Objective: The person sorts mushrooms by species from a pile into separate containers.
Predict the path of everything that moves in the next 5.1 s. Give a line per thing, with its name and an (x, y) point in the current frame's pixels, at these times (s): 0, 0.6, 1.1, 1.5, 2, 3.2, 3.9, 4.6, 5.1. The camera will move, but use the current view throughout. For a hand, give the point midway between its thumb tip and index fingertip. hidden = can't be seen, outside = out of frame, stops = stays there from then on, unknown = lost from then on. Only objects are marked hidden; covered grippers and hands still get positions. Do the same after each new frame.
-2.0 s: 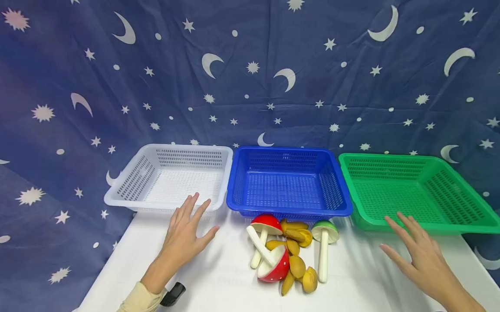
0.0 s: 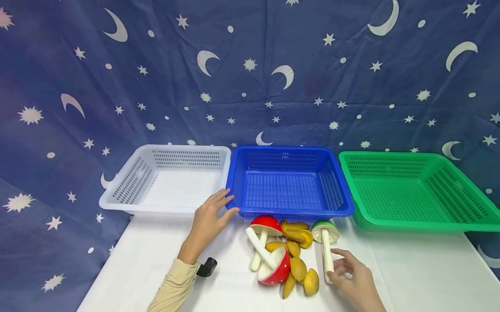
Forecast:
green-capped toy mushroom: (326, 245) (339, 243) (351, 236) (362, 219) (368, 203) (369, 181) (365, 186) (364, 189) (363, 192)
right hand: (328, 262) (344, 266) (358, 263) (367, 245) (373, 225) (373, 196) (368, 199) (367, 202) (365, 206)

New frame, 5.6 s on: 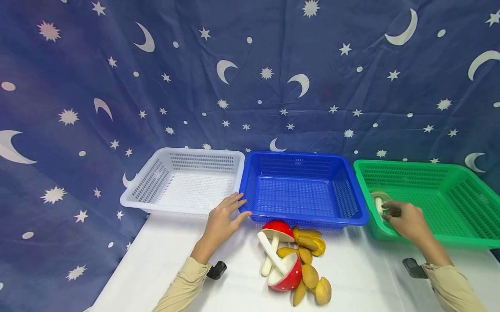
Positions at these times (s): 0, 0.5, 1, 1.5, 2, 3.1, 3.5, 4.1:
red-capped toy mushroom: (283, 270) (283, 270) (283, 270) (283, 270) (283, 270) (283, 268) (283, 259) (286, 251)
right hand: (381, 212) (380, 208) (371, 213) (343, 228) (314, 248) (283, 262) (283, 257) (286, 250)

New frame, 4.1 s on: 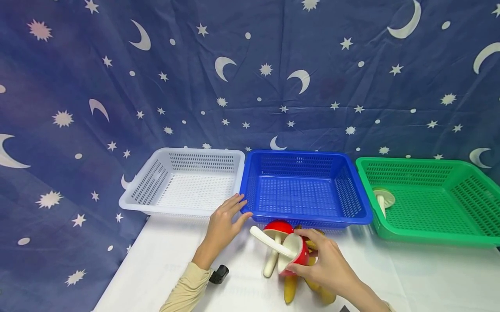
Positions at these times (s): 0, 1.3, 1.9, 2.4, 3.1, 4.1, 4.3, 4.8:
red-capped toy mushroom: (288, 252) (308, 219) (312, 207) (315, 198) (312, 192) (307, 201) (307, 203) (309, 199)
right hand: (288, 251) (309, 219) (313, 207) (314, 197) (312, 192) (307, 199) stops

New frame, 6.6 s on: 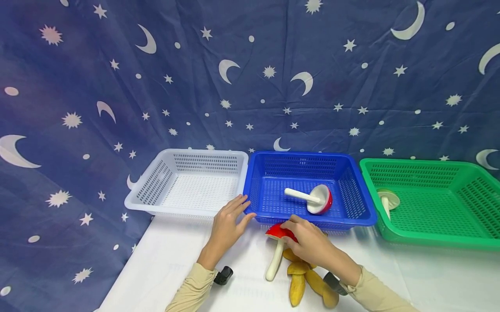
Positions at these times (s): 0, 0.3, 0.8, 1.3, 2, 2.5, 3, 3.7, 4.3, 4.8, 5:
red-capped toy mushroom: (280, 240) (280, 241) (280, 246) (279, 251) (276, 250) (280, 239) (287, 222) (300, 203) (308, 190) (316, 177) (318, 173)
right hand: (281, 234) (280, 235) (284, 241) (280, 244) (273, 242) (277, 233) (288, 215) (304, 196) (314, 182) (321, 170) (323, 165)

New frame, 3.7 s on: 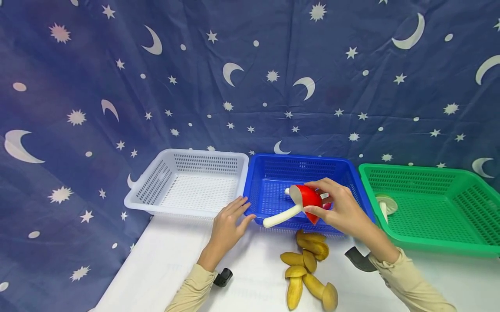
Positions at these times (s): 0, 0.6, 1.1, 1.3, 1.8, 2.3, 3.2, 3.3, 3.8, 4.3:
red-capped toy mushroom: (301, 205) (309, 192) (316, 180) (318, 176) (320, 170) (322, 170) (325, 177) (325, 178) (328, 185) (331, 184)
right hand: (305, 198) (314, 184) (322, 173) (324, 169) (325, 162) (327, 161) (331, 169) (330, 172) (336, 177) (338, 180)

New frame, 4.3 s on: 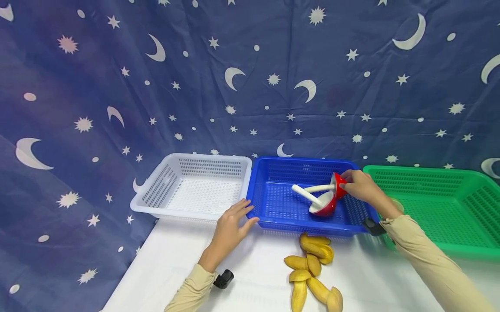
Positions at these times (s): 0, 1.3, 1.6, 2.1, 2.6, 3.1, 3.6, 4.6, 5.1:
yellow-brown toy mushroom: (299, 290) (299, 290) (299, 290) (299, 290) (298, 293) (302, 293) (300, 286) (281, 259) (267, 243)
left hand: (255, 213) (269, 245) (279, 254) (294, 268) (302, 283) (300, 280) (295, 274) (275, 251) (260, 237)
right hand: (341, 181) (362, 213) stops

